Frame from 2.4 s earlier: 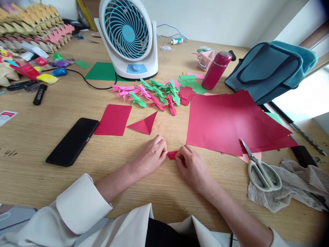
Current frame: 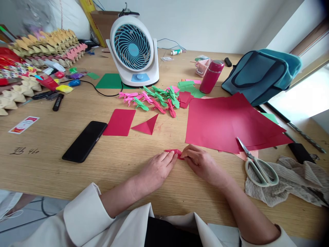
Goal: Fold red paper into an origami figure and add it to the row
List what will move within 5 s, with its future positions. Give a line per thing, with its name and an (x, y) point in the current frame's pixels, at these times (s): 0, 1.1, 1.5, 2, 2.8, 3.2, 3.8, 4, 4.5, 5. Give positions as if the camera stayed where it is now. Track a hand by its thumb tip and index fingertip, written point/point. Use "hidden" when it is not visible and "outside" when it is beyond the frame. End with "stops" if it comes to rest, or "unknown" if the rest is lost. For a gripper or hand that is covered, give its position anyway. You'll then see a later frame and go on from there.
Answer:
right hand: (188, 157)/(182, 162) (187, 167)/(179, 162) (188, 168)/(183, 168) (190, 157)/(182, 157) (191, 165)/(182, 165) (189, 162)/(181, 163) (186, 159)/(177, 157) (185, 160)/(176, 157) (185, 161)/(175, 157) (185, 161)/(178, 159)

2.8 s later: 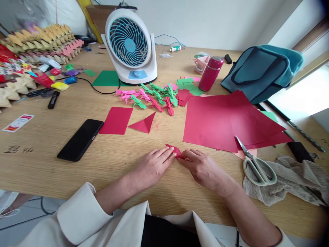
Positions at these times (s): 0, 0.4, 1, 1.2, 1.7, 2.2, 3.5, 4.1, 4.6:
left hand: (165, 164)/(176, 154) (166, 163)/(176, 155) (167, 163)/(176, 156) (168, 163)/(176, 156) (165, 161)/(175, 157) (167, 161)/(174, 154) (167, 157)/(171, 147) (166, 160)/(173, 152) (167, 160)/(174, 154)
right hand: (188, 164)/(179, 164) (187, 161)/(178, 162) (183, 158)/(174, 156) (183, 159)/(173, 156) (182, 160)/(172, 156) (182, 160)/(175, 158) (180, 159)/(174, 158) (181, 159)/(174, 157) (180, 160)/(171, 157)

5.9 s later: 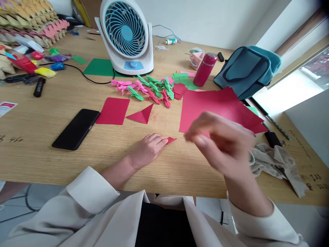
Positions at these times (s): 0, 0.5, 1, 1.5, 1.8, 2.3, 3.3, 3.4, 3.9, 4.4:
left hand: (163, 146)/(168, 142) (164, 145)/(168, 143) (165, 145)/(165, 145) stops
right hand: (192, 141)/(187, 148) (172, 143)/(171, 143) (169, 145)/(170, 144) (168, 145)/(168, 149) (169, 145)/(168, 149) (168, 145)/(168, 149) (168, 143)/(169, 146) (168, 144)/(169, 147) (169, 143)/(169, 147) (172, 143)/(173, 147)

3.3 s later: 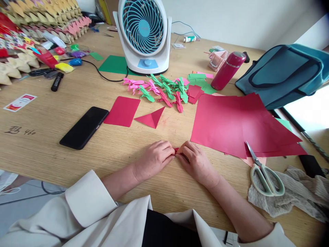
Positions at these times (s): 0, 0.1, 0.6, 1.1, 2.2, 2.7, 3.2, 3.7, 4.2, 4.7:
right hand: (178, 154)/(178, 157) (178, 154)/(178, 158) (179, 154)/(179, 157) (182, 154)/(183, 158) (183, 153)/(185, 158) (184, 154)/(185, 157) (185, 154)/(184, 157) (179, 155)/(179, 158) (179, 155)/(181, 157) (182, 154)/(182, 157)

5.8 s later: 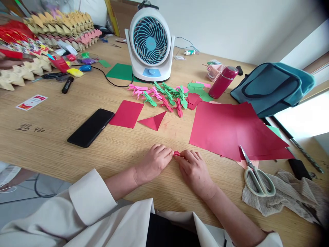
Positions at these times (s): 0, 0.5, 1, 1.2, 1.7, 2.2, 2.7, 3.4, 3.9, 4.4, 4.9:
left hand: (170, 157)/(173, 154) (166, 159)/(174, 152) (165, 160)/(174, 153) (165, 160)/(173, 154) (169, 153)/(172, 153) (168, 151)/(170, 155) (167, 152)/(169, 154) (166, 161)/(176, 154) (167, 163)/(174, 155) stops
right hand: (179, 160)/(176, 161) (180, 160)/(176, 161) (180, 160)/(173, 156) (180, 160)/(173, 154) (180, 159)/(172, 154) (180, 160)/(173, 155) (180, 160)/(173, 155) (179, 160)/(174, 158) (185, 161)/(175, 156) (185, 162)/(176, 158) (187, 162)/(182, 161)

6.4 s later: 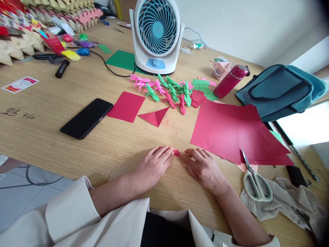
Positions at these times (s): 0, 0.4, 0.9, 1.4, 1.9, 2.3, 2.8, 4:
small folded red origami paper: (176, 152) (177, 154) (173, 154) (184, 141) (176, 130) (174, 133) (175, 135) (177, 131)
left hand: (165, 163)/(175, 154) (171, 158)/(174, 157) (168, 156)/(168, 154) (193, 144)/(183, 139) (180, 132)/(175, 130) (179, 132)/(174, 134) (179, 134)/(174, 136) (181, 133)/(175, 135)
right hand: (185, 164)/(180, 156) (191, 161)/(188, 157) (195, 156)/(191, 157) (191, 145)/(187, 147) (178, 131)/(178, 136) (177, 136)/(176, 139) (178, 137)/(178, 141) (174, 137)/(175, 142)

